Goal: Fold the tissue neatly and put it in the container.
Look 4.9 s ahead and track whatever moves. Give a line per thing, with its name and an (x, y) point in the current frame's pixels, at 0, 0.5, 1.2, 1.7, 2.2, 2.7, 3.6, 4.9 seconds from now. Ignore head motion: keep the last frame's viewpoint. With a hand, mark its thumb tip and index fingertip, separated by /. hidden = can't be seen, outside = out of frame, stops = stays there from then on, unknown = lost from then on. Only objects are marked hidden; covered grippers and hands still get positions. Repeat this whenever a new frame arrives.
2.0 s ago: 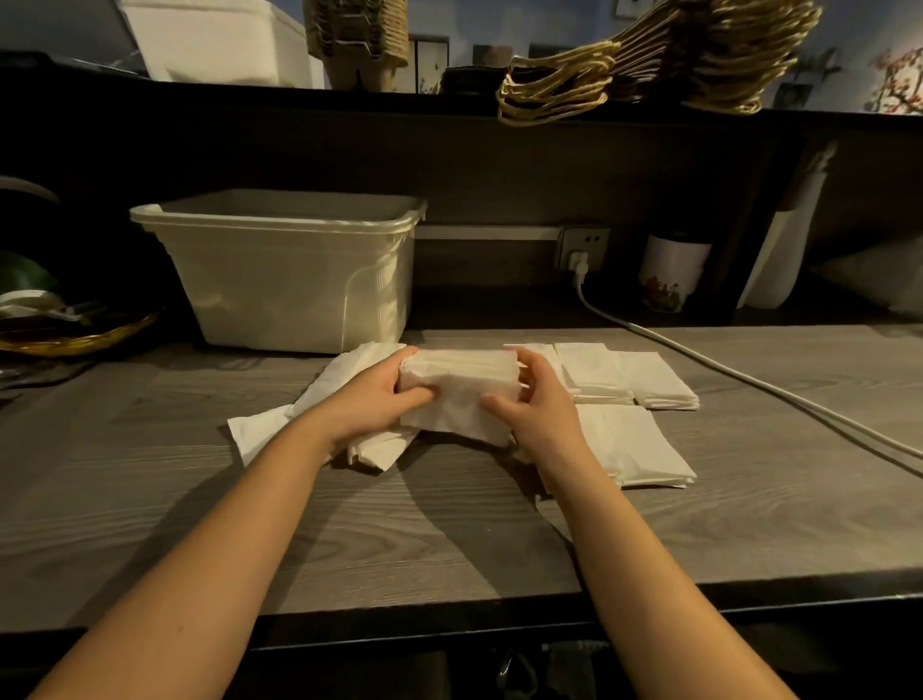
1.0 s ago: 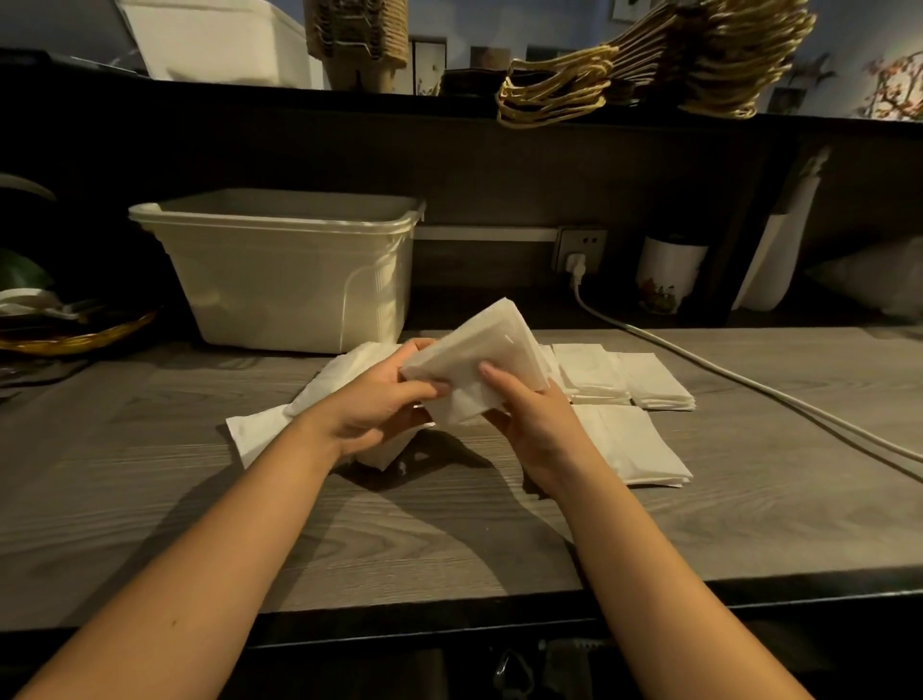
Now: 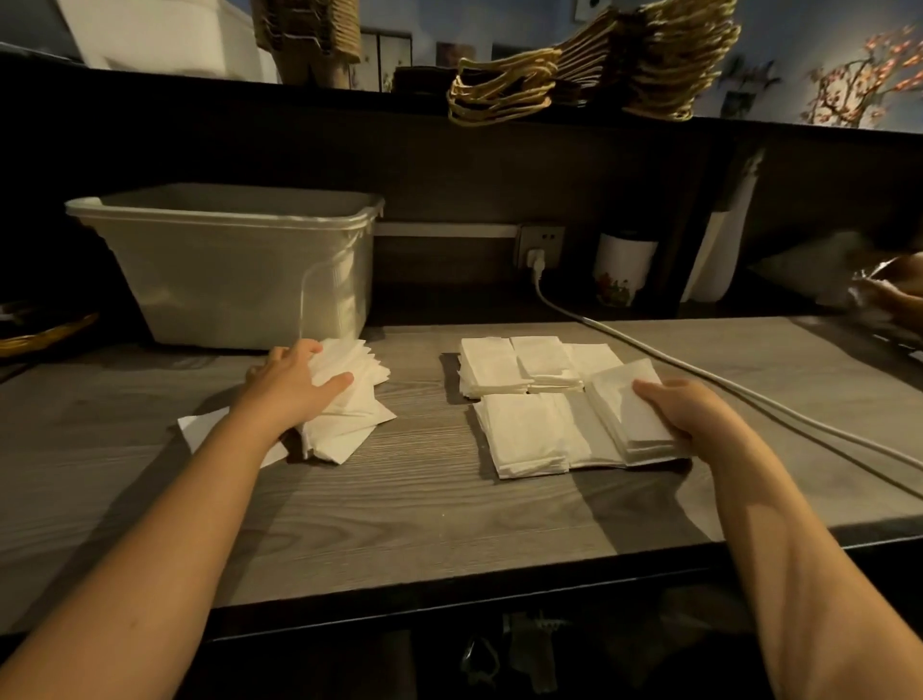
stack of white tissues: (346, 374) (346, 374) (324, 373) (326, 367) (343, 367) (343, 356) (382, 341) (407, 345)
left hand: (349, 372)/(318, 344) (320, 365)/(291, 357) (286, 356)/(291, 332) (302, 352)/(305, 319) (335, 362)/(312, 326) (334, 353)/(317, 307) (385, 355)/(347, 271) (388, 351)/(382, 332)
right hand: (630, 379)/(636, 392) (614, 353)/(644, 325) (372, 390)/(358, 385) (383, 380)/(371, 377) (356, 374)/(353, 375) (354, 376)/(349, 380) (377, 353)/(371, 348) (405, 344)/(418, 319)

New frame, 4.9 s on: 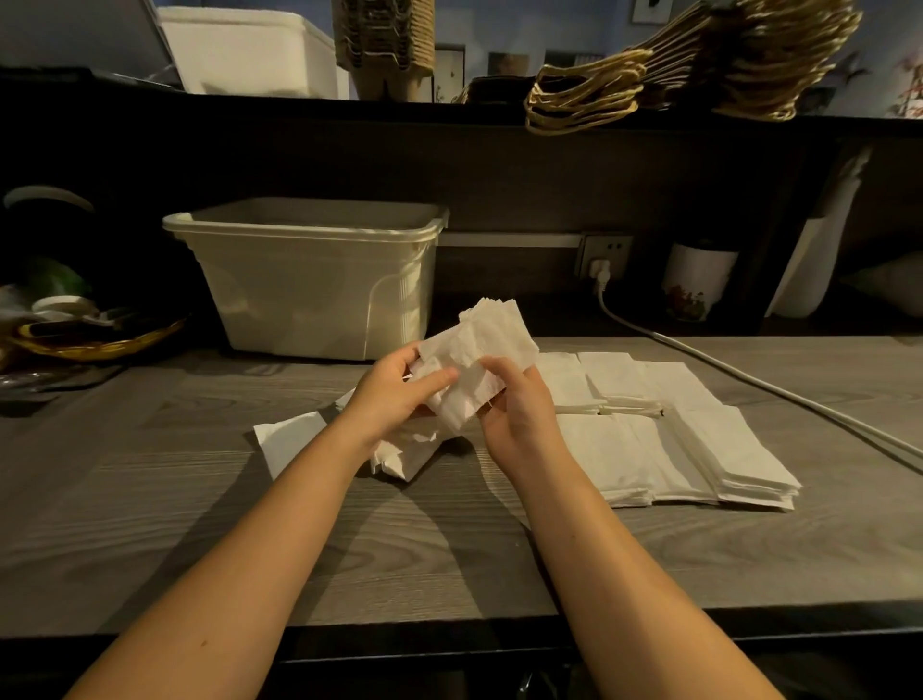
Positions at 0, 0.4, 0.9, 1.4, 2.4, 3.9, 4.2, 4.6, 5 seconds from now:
stack of white tissues: (476, 361) (491, 406) (502, 444) (505, 445) (509, 447) (511, 447) (511, 444) stops
left hand: (458, 367)/(452, 347) (471, 397)/(482, 371) (505, 387)/(510, 372) (483, 384)/(505, 374) (497, 442)/(505, 419) (499, 441)/(518, 409) (500, 445)/(513, 420) (500, 443)/(504, 409) (510, 437)/(514, 413)
right hand: (475, 360)/(487, 333) (506, 398)/(528, 336) (506, 448)/(523, 372) (514, 446)/(528, 369) (504, 451)/(504, 411) (520, 432)/(533, 400) (510, 437)/(517, 394) (517, 432)/(505, 428) (522, 435)/(526, 389)

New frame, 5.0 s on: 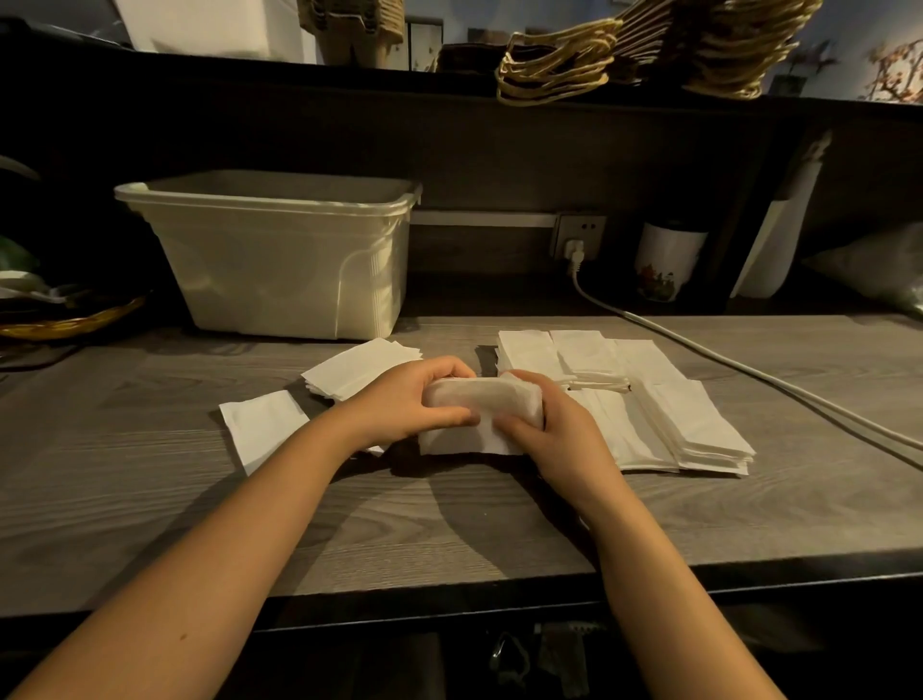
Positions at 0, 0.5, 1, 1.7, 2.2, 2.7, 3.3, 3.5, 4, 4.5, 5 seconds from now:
stack of white tissues: (480, 413) (492, 382) (476, 378) (474, 407) (547, 356) (601, 402) (586, 425) (567, 427) (578, 429) (555, 409) (555, 409)
left hand: (481, 411)/(485, 387) (486, 395)/(485, 377) (490, 385)/(477, 304) (499, 416)/(511, 399) (524, 346)/(507, 300) (533, 379)/(547, 369) (537, 422)/(555, 414) (523, 422)/(541, 408) (549, 404)/(530, 375) (508, 356)/(489, 321) (366, 356)/(340, 353)
right hand: (493, 408)/(498, 364) (504, 391)/(508, 373) (502, 378)/(515, 346) (497, 383)/(493, 353) (545, 332)/(546, 298) (590, 376)/(585, 334) (584, 398)/(574, 369) (567, 402)/(558, 370) (562, 400)/(554, 369) (561, 382)/(543, 366) (525, 386)/(504, 404)

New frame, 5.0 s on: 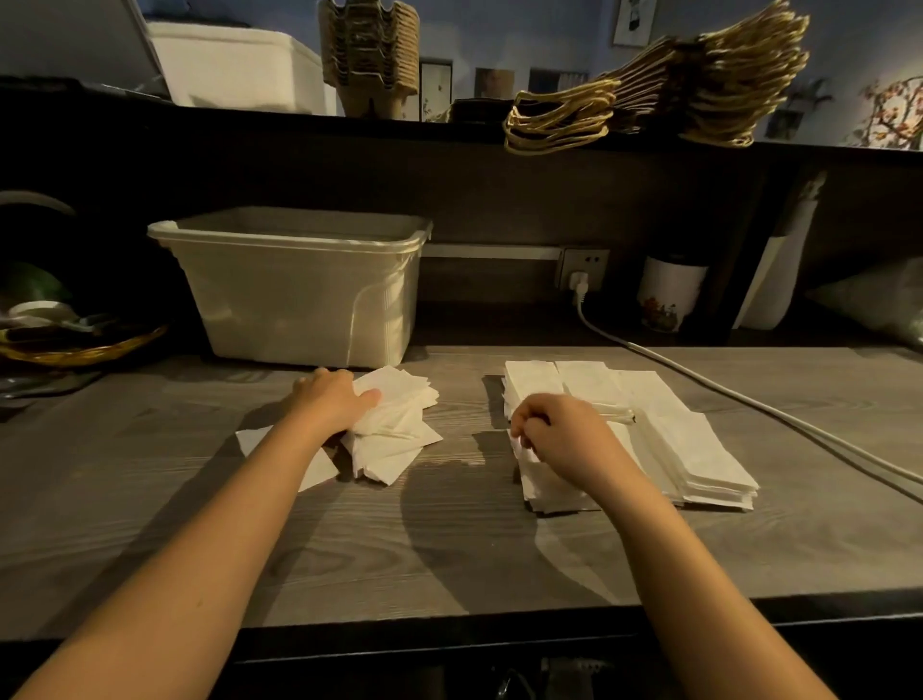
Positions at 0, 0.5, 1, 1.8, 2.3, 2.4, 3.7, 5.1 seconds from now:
stack of white tissues: (388, 394) (383, 391) (448, 365) (485, 376) (482, 376) (482, 375) (436, 384) (486, 361)
left hand: (375, 385)/(350, 382) (388, 394)/(367, 378) (442, 357)/(435, 347) (387, 385)/(364, 366) (386, 387)/(357, 366) (389, 386)/(364, 363) (420, 350)/(418, 340) (472, 386)/(465, 354)
right hand: (530, 417)/(509, 435) (468, 383)/(445, 391) (449, 366)/(439, 367) (493, 369)/(505, 370) (486, 372)/(496, 373) (485, 371)/(496, 371) (446, 377)/(443, 375) (485, 372)/(485, 357)

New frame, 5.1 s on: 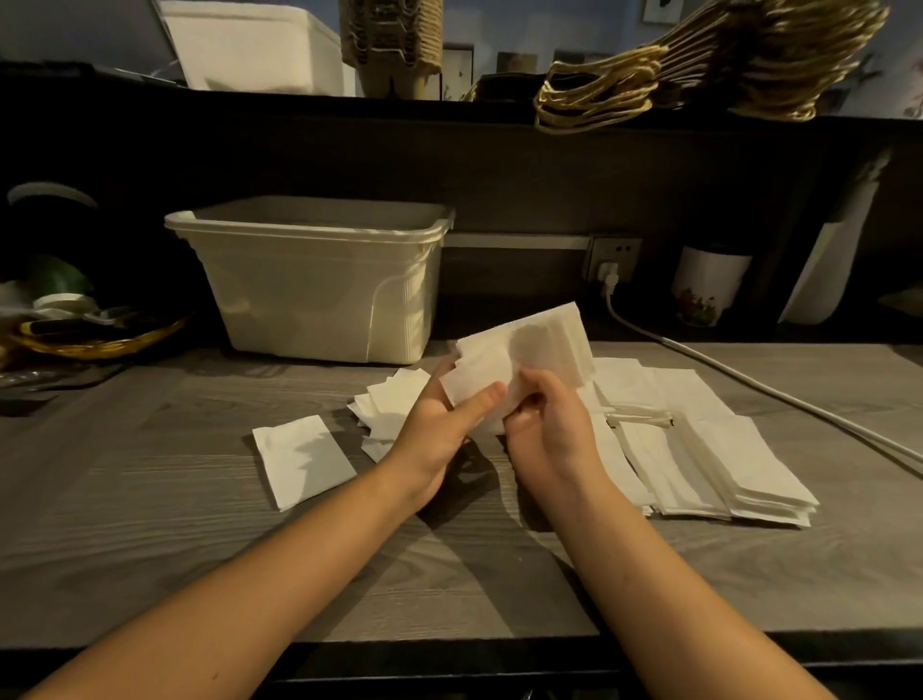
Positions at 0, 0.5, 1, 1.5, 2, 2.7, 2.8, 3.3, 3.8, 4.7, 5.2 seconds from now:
stack of white tissues: (519, 361) (538, 369) (646, 434) (658, 441) (645, 439) (638, 435) (634, 439) (624, 437) (633, 441) (656, 441) (673, 418)
left hand: (500, 385)/(492, 351) (496, 350)/(483, 357) (564, 371)/(539, 348) (531, 325)/(554, 341) (583, 416)/(561, 350) (590, 404)/(565, 363) (588, 405)/(564, 369) (585, 402)/(564, 379) (590, 409)/(566, 367) (595, 406)/(582, 362) (587, 391)/(582, 359)
right hand: (513, 370)/(513, 354) (529, 350)/(543, 323) (579, 396)/(596, 358) (583, 408)/(597, 365) (601, 402)/(607, 365) (597, 410)/(629, 362) (607, 402)/(638, 361) (607, 412)/(616, 400) (625, 405)/(626, 393) (606, 420)/(613, 370) (625, 380)/(627, 355)

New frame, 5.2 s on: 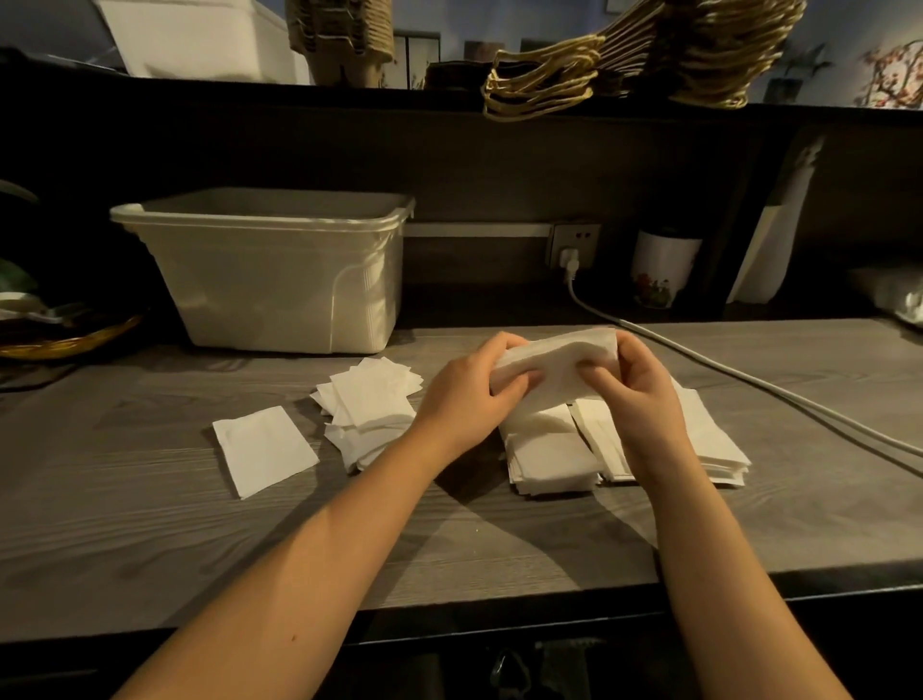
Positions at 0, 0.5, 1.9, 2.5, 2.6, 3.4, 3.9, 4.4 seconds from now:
stack of white tissues: (557, 368) (627, 311) (599, 429) stops
loose bunch of white tissues: (368, 393) (368, 393) (368, 393) (368, 393) (368, 393) (368, 393) (375, 390) (376, 370)
left hand: (538, 369)/(533, 339) (557, 359)/(551, 332) (544, 372)/(544, 346) (511, 374)/(502, 365) (510, 377)/(493, 368) (383, 344)/(365, 335) (374, 391)/(349, 337) (375, 357)/(358, 325)
right hand: (573, 357)/(574, 333) (627, 326)/(623, 312) (614, 412)/(618, 359) (618, 399)/(608, 357) (596, 394)/(585, 368) (462, 342)/(456, 335) (437, 376)/(420, 373) (414, 391)/(418, 364)

